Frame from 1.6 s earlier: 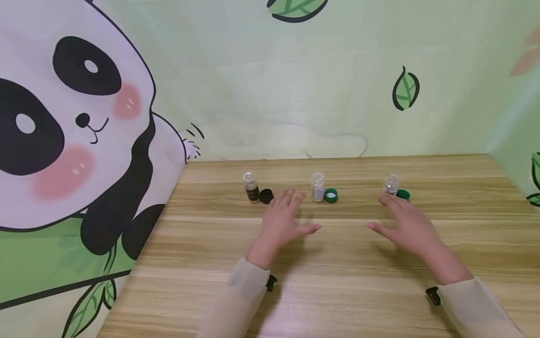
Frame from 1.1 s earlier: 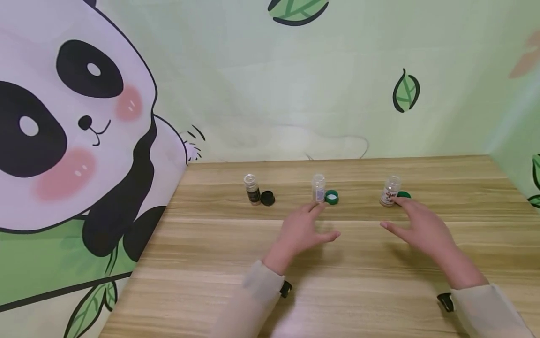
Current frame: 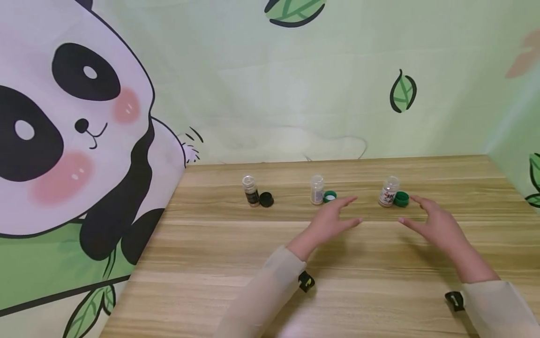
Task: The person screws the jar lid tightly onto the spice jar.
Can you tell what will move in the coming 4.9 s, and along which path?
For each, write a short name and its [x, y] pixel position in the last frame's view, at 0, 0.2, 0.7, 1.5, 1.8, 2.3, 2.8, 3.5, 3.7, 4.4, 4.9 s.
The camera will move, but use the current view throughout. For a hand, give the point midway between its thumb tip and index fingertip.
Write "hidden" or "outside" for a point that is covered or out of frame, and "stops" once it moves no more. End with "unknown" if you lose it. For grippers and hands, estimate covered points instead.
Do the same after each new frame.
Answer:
left hand: [349, 204] [355, 200] [363, 194] [371, 189] [372, 186] [375, 183] [377, 184] [378, 186] [378, 186] stops
right hand: [391, 203] [393, 203] [395, 198] [395, 193] [396, 192] [396, 192] [393, 193] stops

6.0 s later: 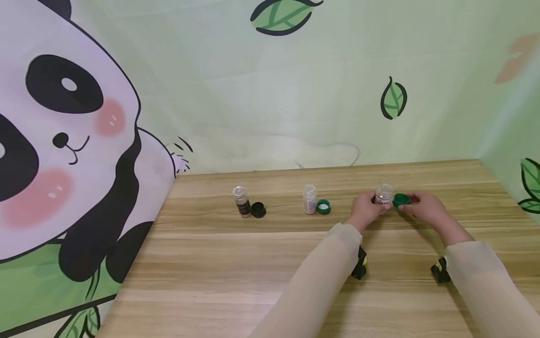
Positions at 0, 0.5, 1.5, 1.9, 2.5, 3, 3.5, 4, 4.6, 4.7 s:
green jar lid: [401, 200] [407, 195] [407, 188] [405, 190] [402, 191] [401, 189] [398, 187] [393, 185] [389, 183] [388, 183]
right hand: [391, 198] [397, 192] [396, 187] [393, 188] [390, 189] [386, 187] [382, 185] [377, 183] stops

